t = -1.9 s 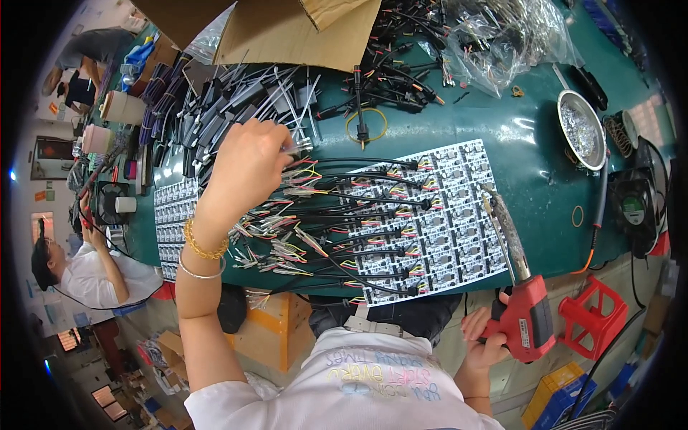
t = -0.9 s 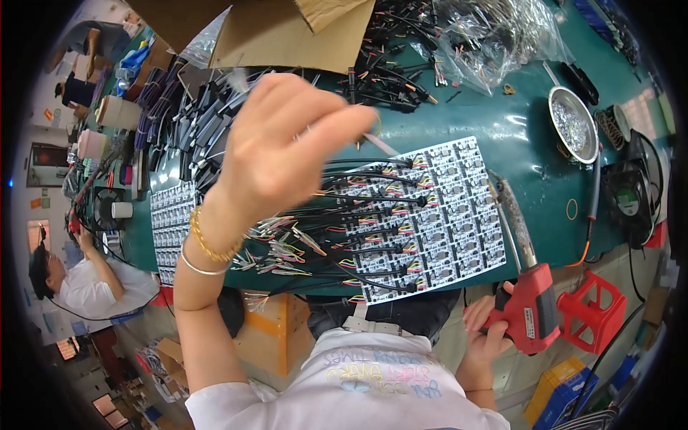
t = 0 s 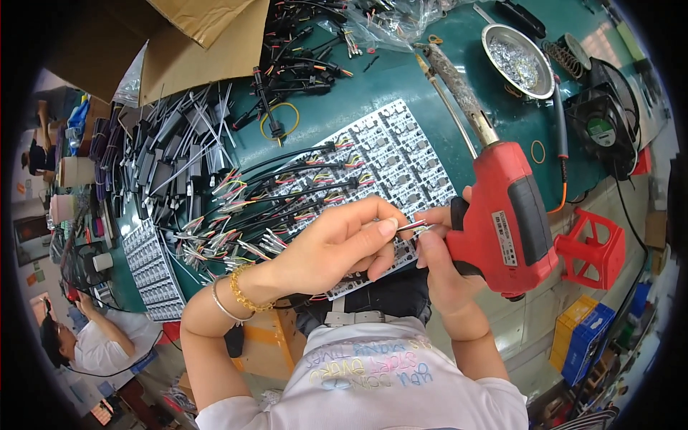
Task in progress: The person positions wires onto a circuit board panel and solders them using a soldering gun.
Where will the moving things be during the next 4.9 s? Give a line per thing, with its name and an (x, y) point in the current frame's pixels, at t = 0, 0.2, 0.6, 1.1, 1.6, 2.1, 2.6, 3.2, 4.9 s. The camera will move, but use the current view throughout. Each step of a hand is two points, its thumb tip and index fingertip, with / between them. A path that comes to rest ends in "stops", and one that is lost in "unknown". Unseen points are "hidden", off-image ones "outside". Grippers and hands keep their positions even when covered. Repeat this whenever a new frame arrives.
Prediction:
red soldering gun: (505, 193) (505, 193) (497, 193) (493, 201) (498, 200) (465, 204) (485, 208) (465, 229) (495, 297)
black cable with colored leads: (396, 229) (395, 231) (393, 242) (372, 240) (378, 227) (370, 220) (375, 244) (372, 232) (357, 174)
left hand: (390, 219)/(403, 234) (387, 215)/(399, 238) (390, 223)/(399, 249) (399, 234)/(401, 224) (387, 228)/(388, 214) (388, 224)/(375, 206) (381, 245)/(377, 233) (382, 236)/(373, 223) (361, 204)/(369, 180)
right hand: (422, 234)/(457, 180) (421, 239)/(453, 183) (413, 238)/(447, 179) (413, 237)/(410, 226) (405, 239)/(409, 224) (391, 246)/(394, 238) (404, 254)/(410, 237) (395, 258)/(400, 251) (459, 351)/(451, 305)

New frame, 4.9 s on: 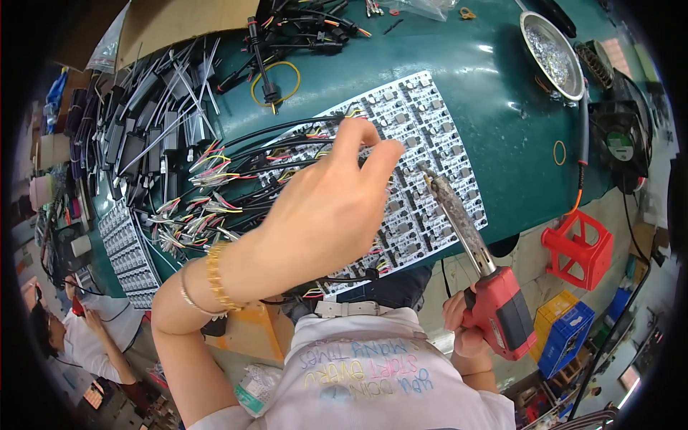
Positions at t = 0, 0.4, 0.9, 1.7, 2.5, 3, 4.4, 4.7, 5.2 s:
red soldering gun: (500, 298) (507, 292) (508, 301) (485, 298) (504, 302) (491, 292) (496, 303) (493, 298) (477, 298)
black cable with colored leads: (363, 154) (371, 170) (364, 165) (393, 182) (370, 165) (396, 184) hidden hidden hidden
left hand: (368, 191)/(381, 163) (367, 185)/(385, 175) (380, 187)/(383, 180) (383, 192)/(382, 177) (382, 191)/(381, 184) stops
right hand: (462, 353)/(452, 301) (469, 344)/(476, 270) (475, 354)/(476, 280) (434, 340)/(450, 316) (477, 357)/(470, 285) (459, 331)/(453, 321) (470, 359)/(455, 292) (474, 339)/(452, 313) (431, 339)/(436, 323)

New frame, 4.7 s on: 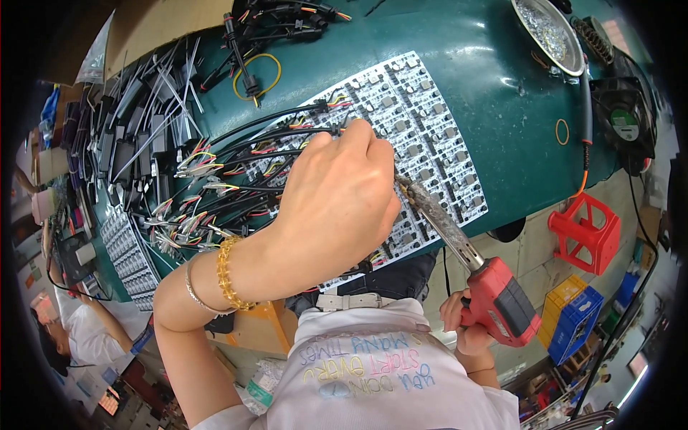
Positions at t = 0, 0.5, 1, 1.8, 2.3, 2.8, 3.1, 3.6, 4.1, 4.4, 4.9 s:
red soldering gun: (497, 287) (481, 287) (509, 284) (518, 256) (532, 247) (541, 244) (541, 245) (541, 252) (552, 249) (550, 246) (548, 257)
left hand: (375, 183)/(375, 177) (374, 182)/(375, 175) (369, 181)/(369, 173) (235, 73)/(225, 69) outside outside outside outside (271, 7)/outside (201, 55)/(255, 20) (286, 55)/(270, 41)
right hand: (477, 331)/(455, 304) (435, 330)/(439, 313) (487, 337)/(469, 261) (493, 320)/(481, 234) (507, 307)/(500, 229) (515, 297)/(509, 227) (513, 295)/(507, 225) (516, 297)/(511, 232) (527, 293)/(519, 226) (523, 292)/(519, 221) (516, 300)/(516, 230)

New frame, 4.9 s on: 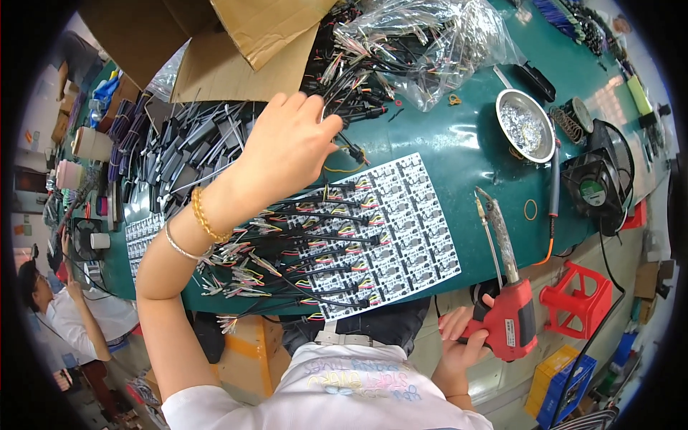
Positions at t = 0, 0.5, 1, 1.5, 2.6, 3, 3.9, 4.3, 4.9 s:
red soldering gun: (513, 306) (503, 307) (513, 307) (532, 254) (486, 236) (482, 244) stops
black cable with colored leads: hidden hidden (376, 251) (402, 272) (377, 264) (370, 262) stops
left hand: (331, 142)/(323, 130) (303, 176)/(334, 167) (380, 237)/(364, 218) (420, 281)/(421, 259) (394, 268)/(391, 254) (386, 262)/(383, 249) (391, 268)/(391, 253) (390, 267)/(391, 257) (390, 261)/(389, 249)
right hand: (484, 339)/(487, 288) (471, 339)/(478, 288) (454, 320)/(484, 283) (440, 277)/(463, 249) (406, 267)/(410, 256) (395, 271)/(403, 263) (398, 268)/(405, 258) (392, 273)/(402, 259) (398, 267)/(402, 257)

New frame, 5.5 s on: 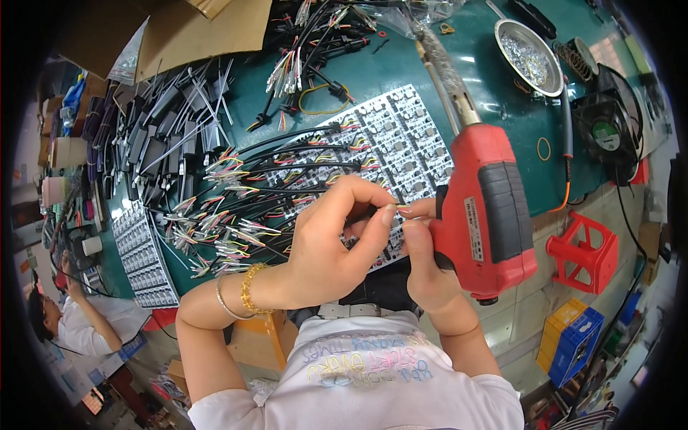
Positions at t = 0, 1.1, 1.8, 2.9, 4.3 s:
red soldering gun: (484, 181) (487, 187) (532, 286) (484, 309) (504, 304)
black cable with colored leads: (363, 215) (362, 208) (378, 206) (391, 194) (378, 204)
right hand: (395, 225)/(400, 212) (389, 228)/(397, 220) (494, 329)/(499, 254) (441, 344)/(453, 337) (488, 355)/(472, 285)

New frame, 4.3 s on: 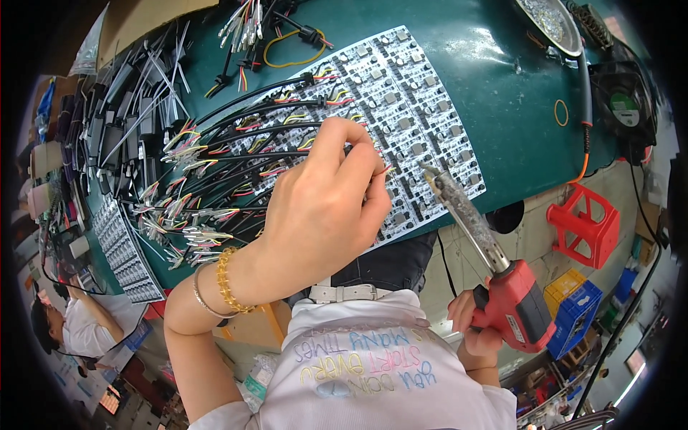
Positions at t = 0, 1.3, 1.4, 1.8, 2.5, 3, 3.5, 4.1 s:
red soldering gun: (516, 290) (490, 293) (491, 293) (506, 298) (507, 290) (498, 282) (500, 299) (509, 293)
black cable with colored leads: (368, 172) hidden hidden hidden (377, 172) hidden hidden (361, 148)
right hand: (497, 350)/(479, 264) (442, 346)/(448, 312) (441, 348)/(446, 312) (468, 354)/(469, 276) (484, 348)/(473, 266) (478, 340)/(458, 289) (464, 353)/(461, 280) (484, 351)/(473, 269)

